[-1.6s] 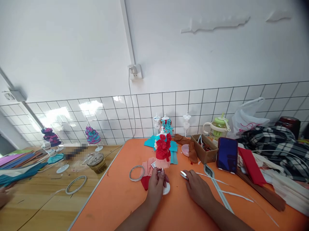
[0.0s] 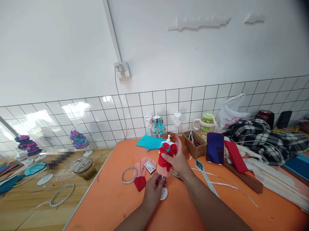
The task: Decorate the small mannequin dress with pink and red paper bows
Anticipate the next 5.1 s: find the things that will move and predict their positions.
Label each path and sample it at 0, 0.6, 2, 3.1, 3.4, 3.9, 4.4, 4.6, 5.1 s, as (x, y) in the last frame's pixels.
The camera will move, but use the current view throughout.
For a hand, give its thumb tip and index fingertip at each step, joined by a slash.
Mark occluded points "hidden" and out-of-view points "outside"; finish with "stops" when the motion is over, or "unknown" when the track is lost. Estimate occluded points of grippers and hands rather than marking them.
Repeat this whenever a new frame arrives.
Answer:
small mannequin with red and pink dress: (167, 158) (167, 160) (169, 150) (173, 147) (181, 139) (175, 143) (176, 145) (176, 146) (170, 145)
left hand: (165, 178)/(164, 182) (166, 178)/(165, 183) (166, 167)/(165, 165) (166, 172)/(168, 171) (164, 172)/(165, 164) (165, 173)/(168, 171) (174, 179)/(174, 167) (176, 180)/(176, 168) (176, 180)/(174, 168)
right hand: (163, 154)/(177, 136) (175, 144)/(175, 144) (167, 163)/(166, 165) (170, 159)/(168, 159) (178, 149)/(177, 151) (176, 155)/(176, 159) (181, 151)/(179, 146) (178, 152)/(177, 146) (181, 153)/(180, 153)

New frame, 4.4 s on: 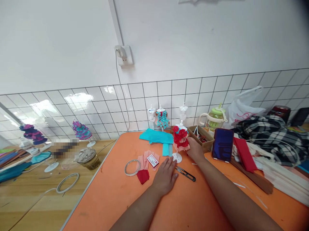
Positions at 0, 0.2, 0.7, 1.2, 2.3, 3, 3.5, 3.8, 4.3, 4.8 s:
small mannequin with red and pink dress: (181, 140) (181, 141) (175, 140) stops
right hand: (186, 146)/(184, 141) (182, 147)/(182, 141) (186, 148)/(184, 148) (189, 159)/(186, 158) (190, 153)/(187, 151) (190, 157)/(188, 158) (189, 155)/(187, 155) (188, 158)/(185, 157) (189, 155)/(188, 156) (193, 146)/(192, 146)

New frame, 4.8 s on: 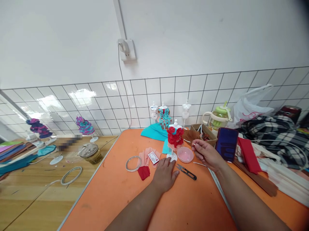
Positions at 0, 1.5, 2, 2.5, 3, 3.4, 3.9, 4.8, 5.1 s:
left hand: (178, 172)/(177, 162) (165, 166)/(169, 163) (165, 165)/(169, 164) (169, 169)/(174, 168) (180, 178)/(184, 177) (174, 164)/(177, 165) (180, 176)/(181, 165) (171, 166)/(183, 167) (172, 166)/(184, 168)
right hand: (195, 144)/(193, 145) (217, 165)/(219, 171) (225, 175)/(229, 177) (216, 177)/(218, 179) (186, 174)/(185, 178) (191, 172)/(189, 175) (213, 177)/(213, 172) (189, 173)/(184, 168) (188, 173)/(184, 169)

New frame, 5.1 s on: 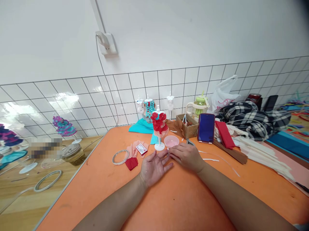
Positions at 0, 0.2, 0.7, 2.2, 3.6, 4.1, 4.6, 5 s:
left hand: (156, 150)/(167, 150) (161, 152)/(171, 151) (167, 161)/(172, 159) (168, 160)/(171, 166) (166, 161)/(169, 169) (170, 163)/(174, 165) (167, 160)/(171, 158) (167, 162)/(171, 158)
right hand: (172, 155)/(169, 152) (172, 153)/(170, 153) (174, 149)/(174, 150) (169, 159)/(167, 158) (170, 159)/(169, 161) (174, 148)/(175, 150) (187, 123)/(184, 122) (187, 125)/(183, 123)

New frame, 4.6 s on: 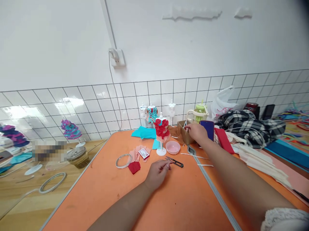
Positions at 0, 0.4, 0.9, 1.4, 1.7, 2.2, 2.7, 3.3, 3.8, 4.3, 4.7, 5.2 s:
left hand: (169, 164)/(173, 163) (169, 166)/(173, 163) (170, 165)/(173, 168) (170, 165)/(173, 165) (169, 166)/(173, 165) (171, 166)/(174, 168) (170, 167)/(173, 168) (170, 163)/(171, 155) (169, 162)/(172, 158) (169, 161)/(171, 161) (168, 161)/(170, 162) (168, 162)/(168, 165)
right hand: (188, 129)/(185, 129) (188, 132)/(185, 130) (175, 146)/(174, 146) (172, 147)/(172, 145) (176, 147)/(175, 148) (172, 161)/(170, 162) (171, 164)/(170, 163) (174, 155)/(171, 155) (174, 156)/(171, 155) (172, 158)/(168, 158) (171, 160)/(166, 160) (170, 162)/(168, 162)

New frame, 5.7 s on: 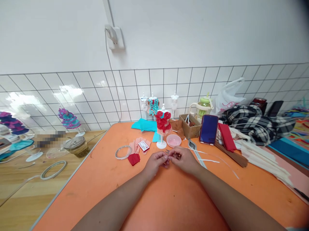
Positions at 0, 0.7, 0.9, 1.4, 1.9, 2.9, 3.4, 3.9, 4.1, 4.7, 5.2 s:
left hand: (169, 156)/(169, 160) (164, 156)/(162, 145) (164, 156)/(162, 147) (164, 157)/(162, 147) (164, 157)/(163, 147) (164, 157)/(163, 147) (163, 156)/(162, 146) (163, 157)/(161, 141) (166, 157)/(167, 144) (169, 159)/(172, 155) (169, 160)/(175, 160)
right hand: (171, 158)/(170, 158) (173, 121)/(170, 122) (169, 116)/(167, 117) (169, 118)/(168, 118) (169, 118)/(168, 118) (167, 117)/(165, 117) (178, 123)/(177, 124) unknown

